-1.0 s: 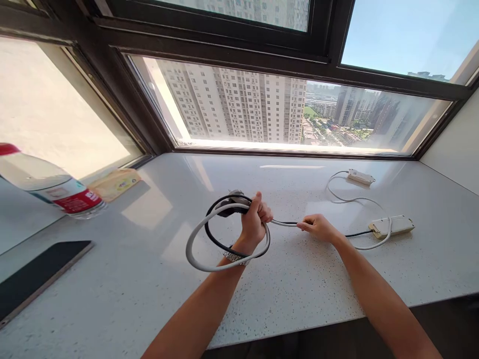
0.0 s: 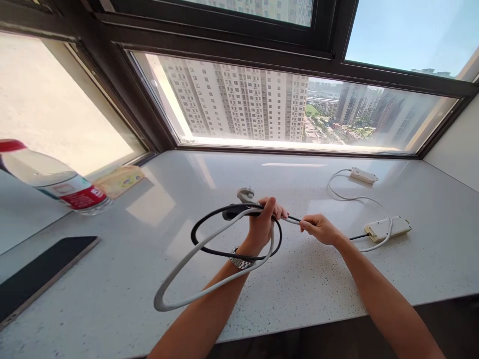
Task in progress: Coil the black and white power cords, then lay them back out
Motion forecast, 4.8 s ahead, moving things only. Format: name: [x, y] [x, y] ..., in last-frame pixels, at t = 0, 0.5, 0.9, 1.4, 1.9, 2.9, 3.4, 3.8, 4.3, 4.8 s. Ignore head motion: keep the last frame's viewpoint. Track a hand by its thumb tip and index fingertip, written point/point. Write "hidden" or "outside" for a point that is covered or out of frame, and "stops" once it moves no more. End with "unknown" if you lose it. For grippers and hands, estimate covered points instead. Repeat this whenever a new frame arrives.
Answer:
power strip with black cord: [228, 254] [250, 267] [261, 266] [265, 274] [274, 265] [289, 255] [287, 255] [286, 258] [288, 247] [286, 241]
power strip with white cord: [213, 288] [250, 288] [261, 279] [276, 286] [285, 288] [294, 281] [294, 279] [295, 280] [292, 266] [290, 260]
left hand: [275, 198]/[274, 215] [298, 209]/[295, 232] [302, 233]/[297, 235] [262, 216]/[289, 219] [285, 239]/[290, 225] [268, 226]/[298, 222] [277, 230]/[296, 232] [279, 242]/[287, 218] [273, 211]/[274, 201] [276, 202]/[268, 185]
right hand: [300, 223]/[302, 234] [284, 248]/[288, 234] [288, 242]/[296, 244] [291, 243]/[301, 246] [290, 240]/[301, 250] [308, 207]/[299, 223] [285, 243]/[297, 229] [283, 235]/[302, 230] [300, 212]/[298, 225] [304, 208]/[298, 220]

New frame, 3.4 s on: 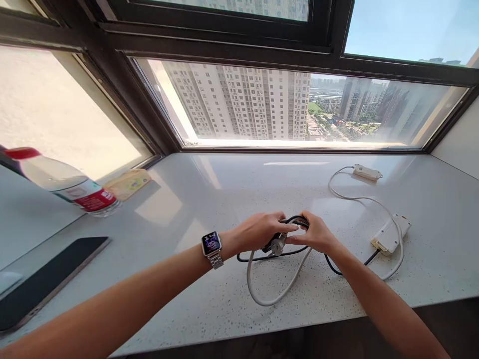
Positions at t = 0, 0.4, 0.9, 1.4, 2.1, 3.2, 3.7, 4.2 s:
power strip with black cord: [288, 253] [287, 257] [290, 246] [287, 240] [285, 238] [311, 235] [313, 223] [300, 235]
power strip with white cord: [296, 277] [296, 279] [294, 264] [291, 259] [287, 255] [324, 248] [320, 227] [313, 234]
left hand: [278, 229]/[297, 231] [281, 240]/[288, 217] [275, 209]/[275, 200] [276, 201]/[269, 184] [274, 212]/[268, 209] [319, 249]/[318, 229] [314, 229]/[315, 214] [313, 228]/[317, 209]
right hand: [286, 242]/[299, 227] [284, 233]/[303, 229] [301, 210]/[299, 224] [305, 206]/[300, 218] [306, 205]/[300, 217] [382, 220]/[394, 215] [365, 191]/[370, 187] [316, 186]/[311, 185]

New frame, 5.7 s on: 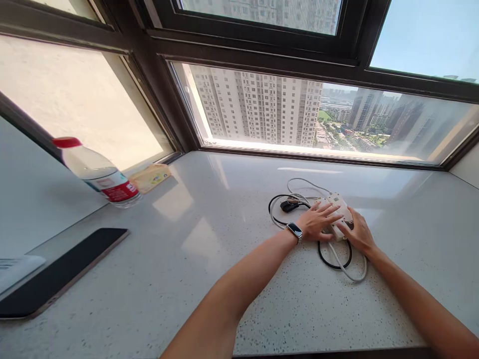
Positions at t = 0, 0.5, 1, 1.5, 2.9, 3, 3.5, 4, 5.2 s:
power strip with black cord: [320, 249] [317, 244] [232, 191] [232, 179] [253, 186] [253, 186] [253, 187] [252, 187] [241, 194]
power strip with white cord: [333, 251] [334, 250] [235, 185] [226, 179] [249, 183] [249, 184] [250, 185] [250, 184] [239, 192]
left hand: [332, 239]/[343, 217] [335, 240]/[348, 216] [272, 178]/[261, 168] [259, 214]/[257, 203] [253, 220]/[254, 206] [258, 220]/[258, 207] [259, 217]/[255, 211] [251, 211]/[252, 213] [217, 192]/[214, 198]
right hand: [338, 221]/[346, 205] [362, 210]/[360, 204] [367, 211]/[356, 211] [365, 209]/[355, 213] [356, 212]/[353, 217] [355, 213]/[353, 217] [355, 213]/[353, 219] [354, 214]/[352, 219] [352, 216]/[349, 218]

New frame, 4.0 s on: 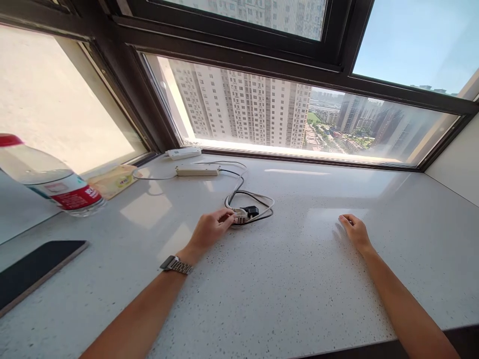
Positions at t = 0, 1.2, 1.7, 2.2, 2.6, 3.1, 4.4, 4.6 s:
power strip with black cord: [237, 191] [224, 199] [230, 206] [186, 225] [223, 227] [245, 216] [268, 319] [200, 273]
power strip with white cord: [234, 188] [222, 196] [226, 206] [205, 201] [235, 228] [248, 215] [303, 252] [260, 236]
left hand: [235, 217]/[236, 218] [198, 197]/[194, 204] [204, 203]/[228, 205] [175, 168]/[181, 173] [215, 173]/[216, 180] [200, 178]/[199, 184] [288, 228]/[291, 239] [314, 225]/[335, 254]
right hand: [340, 215]/[338, 220] [338, 217]/[336, 220] [337, 217]/[335, 220] [335, 218]/[334, 218] [193, 272]/[203, 265] [322, 229]/[333, 237] [360, 240]/[383, 246] [294, 300]/[320, 285]

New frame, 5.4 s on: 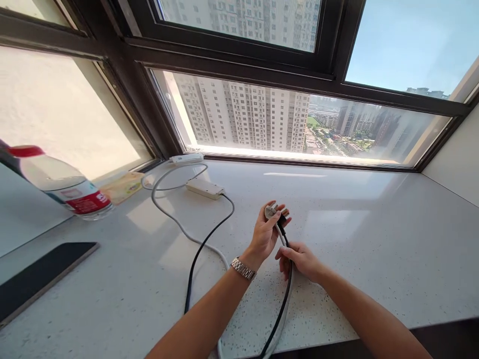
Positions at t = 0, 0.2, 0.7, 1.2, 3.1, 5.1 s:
power strip with black cord: [281, 314] [285, 310] [271, 311] [263, 306] [339, 264] [288, 247]
power strip with white cord: [213, 249] [214, 251] [215, 249] [223, 235] [203, 213] [209, 237]
left hand: [279, 211]/[274, 204] [279, 213]/[275, 205] [292, 221]/[288, 214] [269, 253]/[268, 258] [236, 206]/[236, 201] unknown
right hand: [280, 249]/[278, 260] [288, 237]/[284, 251] [300, 225]/[293, 233] [344, 210]/[340, 213] [452, 198]/[445, 206] [332, 216]/[334, 224]

